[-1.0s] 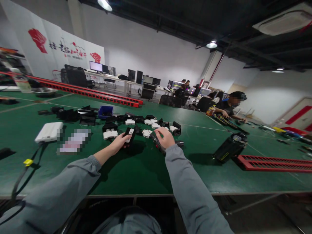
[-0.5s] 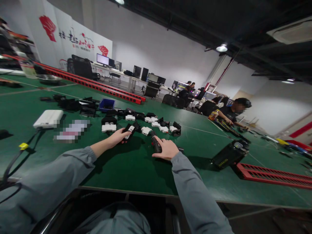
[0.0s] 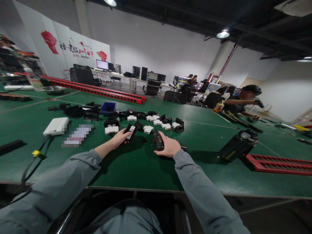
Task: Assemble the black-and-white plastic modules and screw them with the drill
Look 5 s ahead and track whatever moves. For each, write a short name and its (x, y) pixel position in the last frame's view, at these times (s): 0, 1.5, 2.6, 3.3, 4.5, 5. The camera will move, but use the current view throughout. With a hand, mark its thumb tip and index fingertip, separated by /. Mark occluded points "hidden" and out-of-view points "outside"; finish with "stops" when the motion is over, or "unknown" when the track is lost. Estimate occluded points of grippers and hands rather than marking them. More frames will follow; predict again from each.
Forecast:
black-and-white plastic module: (130, 133) (125, 126) stops
left hand: (133, 132)/(132, 132) (129, 129)/(125, 125) stops
right hand: (155, 151)/(160, 130) (177, 131)/(157, 133) stops

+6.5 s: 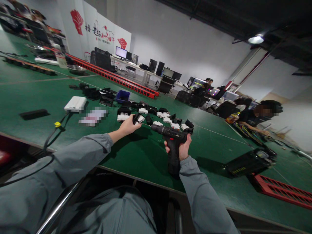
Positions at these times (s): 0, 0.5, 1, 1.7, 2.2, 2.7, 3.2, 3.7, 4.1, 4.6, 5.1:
left hand: (141, 124)/(137, 116) (141, 124)/(137, 117) (141, 124)/(137, 117) (141, 124)/(137, 117) (140, 122)/(136, 116) (141, 124)/(137, 117) (141, 124)/(138, 118) (142, 127)/(139, 118) (142, 127)/(140, 116) (143, 123)/(140, 116) (124, 112)/(122, 106)

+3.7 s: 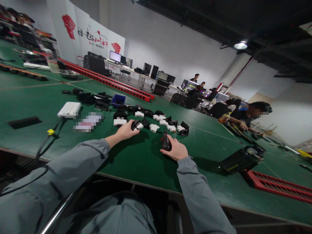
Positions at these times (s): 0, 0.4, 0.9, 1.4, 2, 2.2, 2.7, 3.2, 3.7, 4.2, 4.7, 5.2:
black cordless drill: (167, 143) (172, 148) stops
black-and-white plastic module: (120, 118) (120, 118) (120, 118) (121, 119) (127, 130) (132, 135) (134, 135) (138, 136) (138, 135) (139, 134) (139, 136) (139, 137)
left hand: (139, 130)/(136, 122) (140, 131)/(137, 120) (140, 126)/(137, 120) (121, 116)/(118, 111) (130, 122)/(124, 121) (135, 126)/(130, 125) (139, 130)/(136, 130) (138, 129)/(136, 127) (137, 126)/(138, 124) (138, 125)/(139, 127) (139, 130)/(138, 130) (138, 128)/(138, 129)
right hand: (161, 150)/(168, 135) (151, 153)/(151, 143) (124, 143)/(124, 140) (135, 140)/(135, 140) (135, 141)/(135, 140) (131, 144)/(133, 140) (129, 148)/(129, 144) (136, 142)/(141, 133) (137, 140)/(142, 135) (137, 139)/(143, 127) (138, 141)/(142, 137) (138, 142)/(144, 132)

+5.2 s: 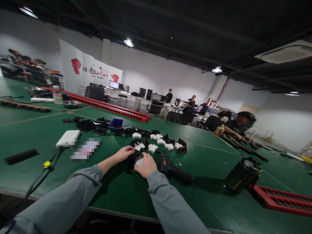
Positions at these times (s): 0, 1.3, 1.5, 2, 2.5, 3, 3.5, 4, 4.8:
black-and-white plastic module: (137, 160) (137, 156) (138, 151) (136, 150) (126, 144) (134, 148) (135, 153) (137, 152) (138, 154)
left hand: (135, 151)/(136, 151) (138, 152)/(139, 149) (135, 148)/(137, 146) (134, 146)/(136, 149) (125, 141)/(131, 144) (136, 151)/(136, 149) (139, 158)/(139, 151) (139, 159)/(140, 151) (140, 155)/(140, 150)
right hand: (136, 165)/(142, 154) (134, 162)/(141, 148) (136, 159)/(144, 144) (138, 158)/(140, 147) (131, 172)/(131, 162) (145, 152)/(143, 155) (142, 154)/(141, 156) (140, 155)/(141, 160) (141, 154)/(141, 160)

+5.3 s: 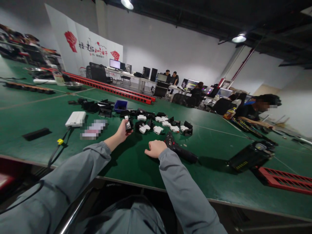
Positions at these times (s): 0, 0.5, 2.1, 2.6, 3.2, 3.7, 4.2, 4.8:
black-and-white plastic module: (128, 125) (131, 125) (140, 131) (129, 124) (135, 129) (143, 135) stops
left hand: (128, 120)/(132, 124) (134, 123)/(133, 125) (142, 133)/(140, 126) (129, 121)/(132, 124) (135, 126)/(138, 127) (143, 135)/(145, 131) (145, 139)/(147, 133) (145, 136)/(146, 133)
right hand: (146, 149)/(151, 150) (144, 145)/(144, 146) (149, 135)/(147, 136) (147, 144)/(149, 144) (148, 136)/(147, 137) (149, 133)/(148, 133) (145, 137)/(144, 136) (146, 136)/(148, 133)

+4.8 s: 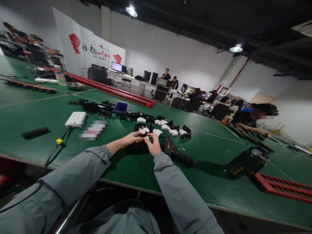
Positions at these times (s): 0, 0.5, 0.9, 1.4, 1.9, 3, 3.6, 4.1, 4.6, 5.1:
black cordless drill: (175, 152) (175, 152) (175, 152) (175, 152) (175, 152) (175, 152) (175, 152) (175, 152) (166, 148) (168, 148)
black-and-white plastic module: (142, 139) (142, 138) (142, 138) (142, 138) (142, 139) (143, 139) (141, 136) (141, 137) (137, 131) (137, 131)
left hand: (144, 139)/(146, 135) (144, 138)/(145, 134) (143, 139)/(145, 135) (143, 138)/(145, 135) (143, 139)/(145, 136) (143, 140)/(145, 136) (143, 139)/(143, 134) (144, 140)/(142, 134) (141, 131)/(138, 128) (141, 131)/(137, 129)
right hand: (146, 139)/(147, 135) (144, 140)/(146, 134) (144, 141)/(146, 134) (144, 140)/(146, 134) (145, 141)/(146, 134) (144, 142)/(146, 134) (144, 141)/(148, 133) (144, 141)/(148, 132) (169, 142)/(167, 140) (163, 158)/(170, 139)

